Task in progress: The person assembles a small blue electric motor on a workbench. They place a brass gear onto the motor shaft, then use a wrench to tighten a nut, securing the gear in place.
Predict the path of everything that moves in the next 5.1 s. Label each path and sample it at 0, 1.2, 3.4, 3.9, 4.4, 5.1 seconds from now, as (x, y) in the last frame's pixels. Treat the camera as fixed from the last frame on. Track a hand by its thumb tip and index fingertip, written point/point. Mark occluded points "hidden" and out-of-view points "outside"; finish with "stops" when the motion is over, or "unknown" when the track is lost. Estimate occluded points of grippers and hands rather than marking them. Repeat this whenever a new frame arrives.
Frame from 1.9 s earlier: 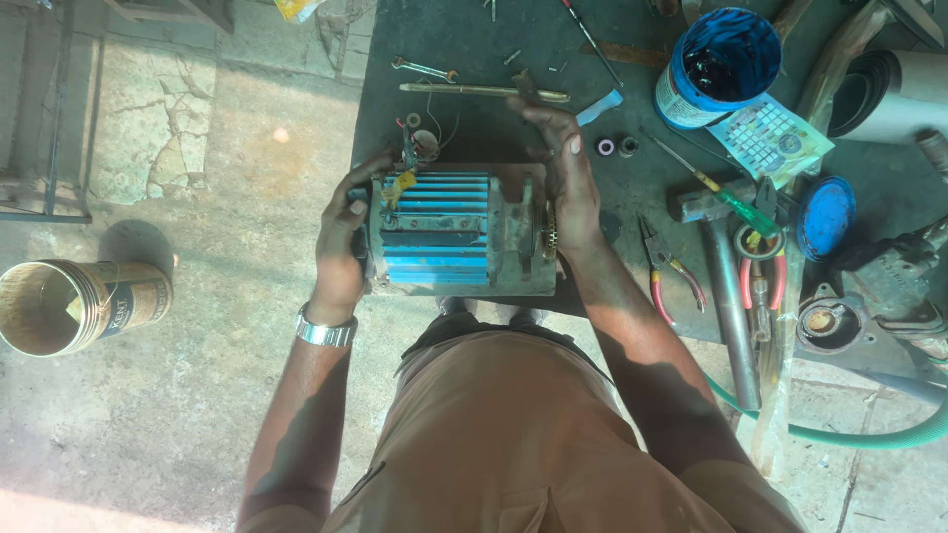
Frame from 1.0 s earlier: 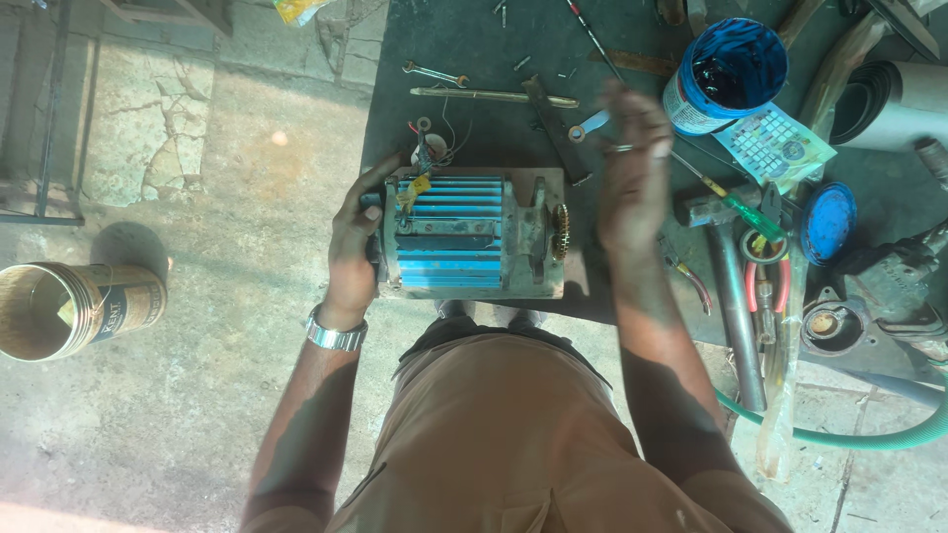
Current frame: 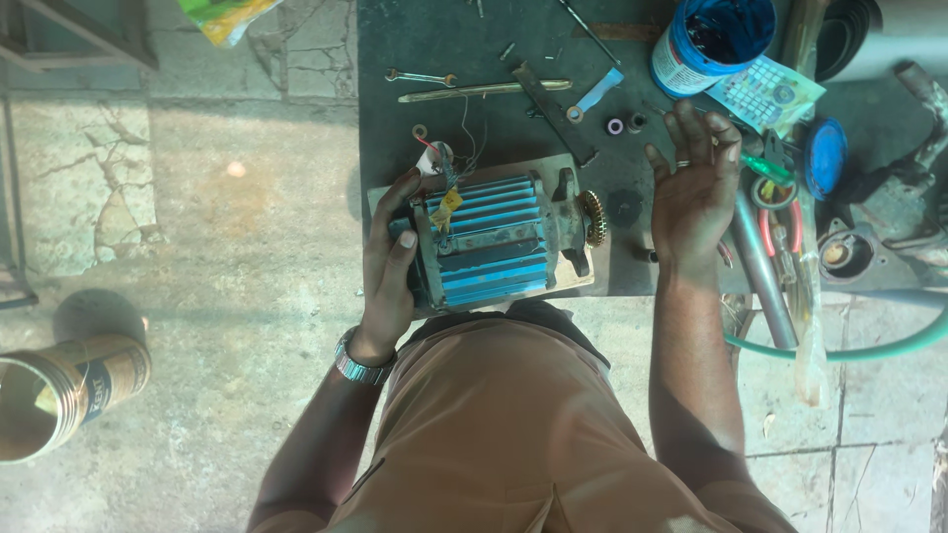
blue electric motor: (486, 240) (499, 232) (416, 233) (428, 208) (454, 219) (436, 175)
brass gear: (594, 218) (596, 221) (530, 203) (544, 180) (565, 184) (539, 167)
left hand: (408, 232)/(411, 177) (432, 200)/(415, 171) (368, 194)/(347, 166) (395, 162)/(365, 135) (410, 181)/(406, 163) (346, 142)/(355, 104)
right hand: (731, 152)/(708, 124) (699, 238)/(703, 214) unknown

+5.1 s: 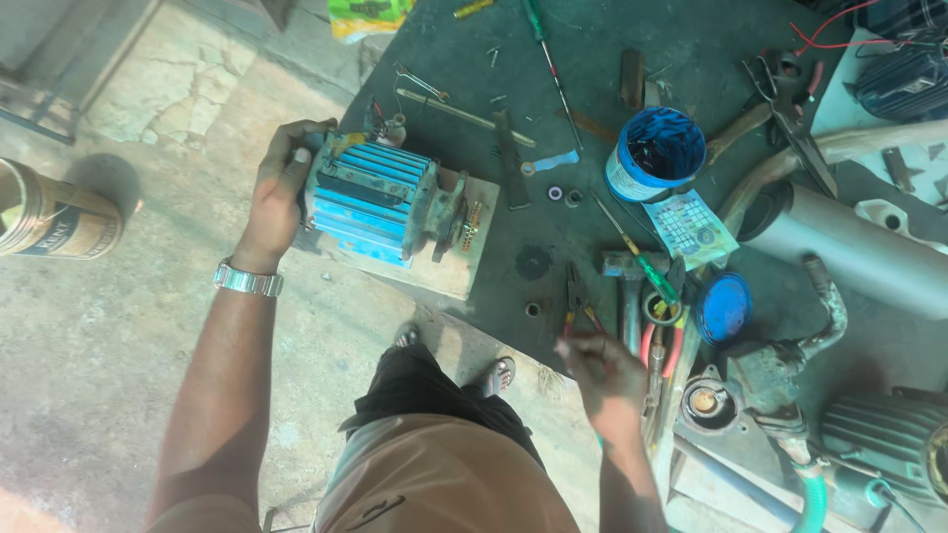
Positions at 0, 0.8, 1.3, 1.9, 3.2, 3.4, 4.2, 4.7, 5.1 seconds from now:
blue electric motor: (378, 203) (495, 266) (510, 271) (506, 270) (506, 271) (506, 271) (504, 273) (501, 278) (506, 287)
brass gear: (470, 227) (592, 280) (607, 286) (598, 291) stops
flat dark metal bar: (511, 158) (644, 203) (680, 311) (715, 314) (730, 314) (685, 299) (737, 319) (732, 319) (684, 313)
left hand: (308, 153)/(328, 130) (440, 262)/(441, 201) (451, 267)/(460, 206) (449, 267)/(454, 205) unknown
right hand: (570, 347)/(570, 344) (633, 200)/(651, 180) (687, 312)/(730, 302) (705, 309)/(785, 319) (719, 308)/(795, 319) (685, 299)/(761, 299) (726, 312)/(796, 323) (717, 311)/(785, 319) (689, 312)/(755, 306)

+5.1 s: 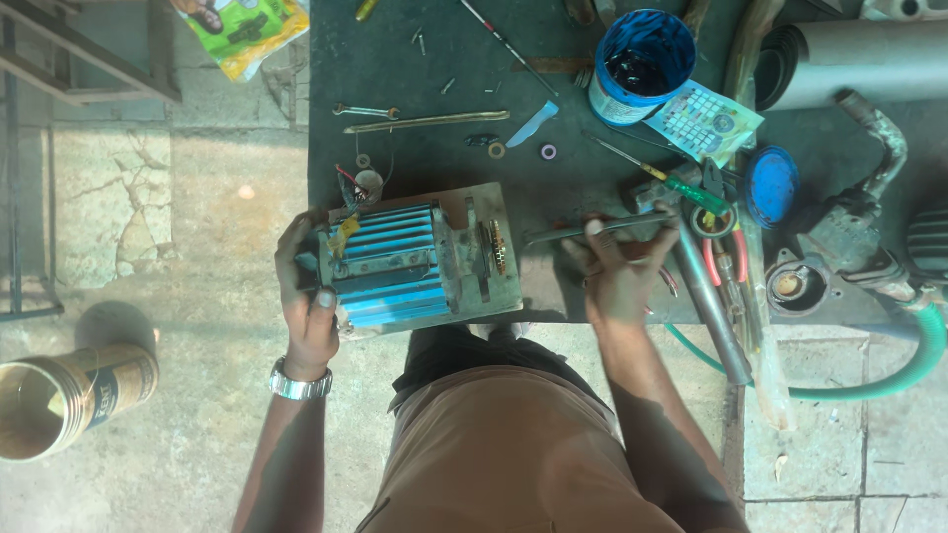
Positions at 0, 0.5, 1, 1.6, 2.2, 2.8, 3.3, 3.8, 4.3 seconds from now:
blue electric motor: (394, 266) (391, 268) (379, 253) (377, 253) (379, 255) (379, 256) (382, 256) (383, 253) (388, 248)
flat dark metal bar: (600, 227) (587, 237) (606, 224) (645, 217) (586, 224) (596, 219) (594, 215) (632, 216) (594, 218)
left hand: (330, 285)/(304, 212) (301, 254)/(317, 202) (288, 251)/(303, 195) (288, 256)/(302, 197) (289, 258)/(304, 199) (284, 277)/(266, 198) (283, 254)/(318, 222) stops
right hand: (598, 225)/(661, 196) (590, 225)/(653, 199) (602, 222)/(668, 201) (622, 212)/(697, 197) (604, 217)/(665, 196) (596, 210)/(678, 183) (592, 202)/(667, 177) (606, 206)/(681, 193) (597, 207)/(671, 194)

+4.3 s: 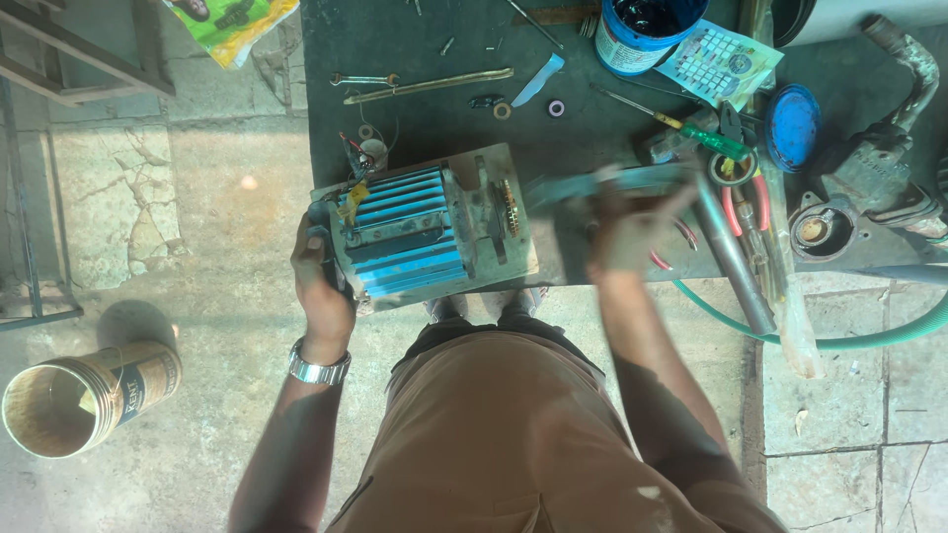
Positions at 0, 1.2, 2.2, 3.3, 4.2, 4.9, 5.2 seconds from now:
flat dark metal bar: (612, 184) (641, 182) (642, 185) (595, 201) (594, 206) (597, 191) (619, 194)
left hand: (305, 243)/(338, 209) (309, 244)/(341, 210) (285, 239)/(300, 199) (329, 238)/(326, 192) stops
right hand: (615, 171)/(690, 152) (637, 169)/(710, 156) (637, 174)/(709, 148) (606, 190)/(657, 166) (623, 186)/(685, 167) (609, 188)/(667, 167) (638, 172)/(701, 153)

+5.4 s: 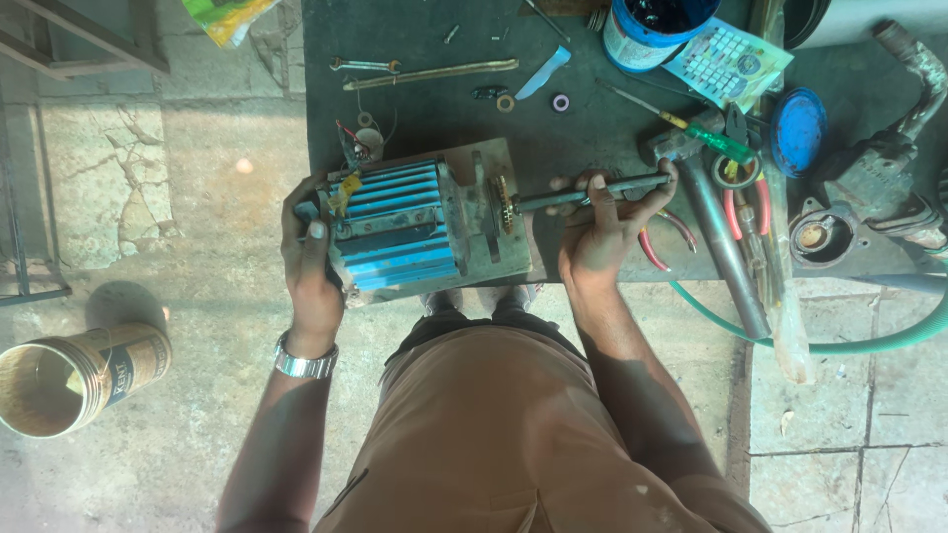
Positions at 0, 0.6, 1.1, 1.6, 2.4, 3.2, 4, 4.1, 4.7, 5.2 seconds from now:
flat dark metal bar: (594, 192) (593, 185) (597, 187) (702, 186) (575, 172) (531, 162) (531, 162) (531, 162) (531, 162) hidden
small metal socket sleeve: (604, 240) (604, 240) (604, 240) (604, 240) (604, 240) (593, 236) (514, 206) stops
left hand: (317, 224)/(321, 175) (314, 226)/(320, 176) (315, 227)/(322, 179) (287, 213)/(323, 179) (315, 227)/(310, 201) (308, 219)/(310, 181) (527, 244)/(528, 194) (520, 220)/(519, 181) (512, 206)/(499, 196) (520, 213)/(497, 197)
right hand: (596, 185)/(659, 162) (603, 176)/(668, 153) (592, 179)/(667, 151) (700, 170)/(774, 144) (566, 186)/(565, 159) (577, 235)/(575, 224) (527, 207)/(531, 186) (525, 207)/(527, 187) (534, 199)/(535, 190) (535, 196)/(535, 191)

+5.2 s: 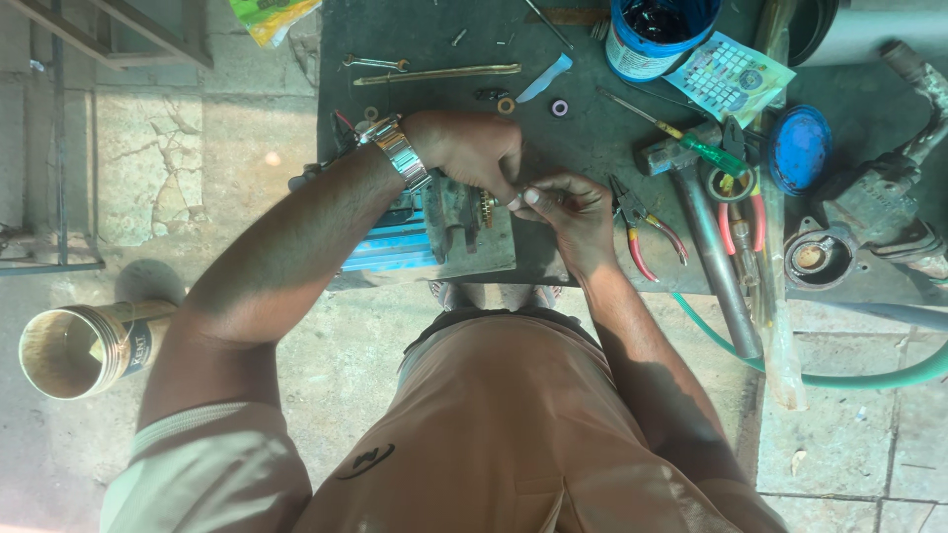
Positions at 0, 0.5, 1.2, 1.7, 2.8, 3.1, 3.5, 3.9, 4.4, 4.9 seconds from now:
flat dark metal bar: hidden hidden (569, 186) (553, 198) (548, 203) (543, 197) (627, 191) (613, 187) (671, 179) (540, 206)
small metal socket sleeve: (514, 203) (514, 202) (520, 195) (519, 194) (519, 196) (518, 196) (520, 197) (521, 196) (533, 190) hidden
left hand: (514, 211)/(495, 194) (511, 213)/(496, 194) (511, 211)/(497, 190) (508, 212)/(498, 190) (508, 211)/(496, 192) (508, 209)/(497, 191) (508, 211)/(498, 192) (508, 212)/(499, 192) (521, 210)/(506, 185) (265, 186)/(242, 141)
right hand: (532, 195)/(532, 190) (531, 197)/(531, 194) (571, 210)/(581, 195) (568, 217)/(569, 186) (561, 225)/(576, 180) (556, 222)/(568, 174) (597, 201)/(617, 186) (607, 182)/(622, 171) (617, 205)/(626, 186) (530, 227)/(549, 201)

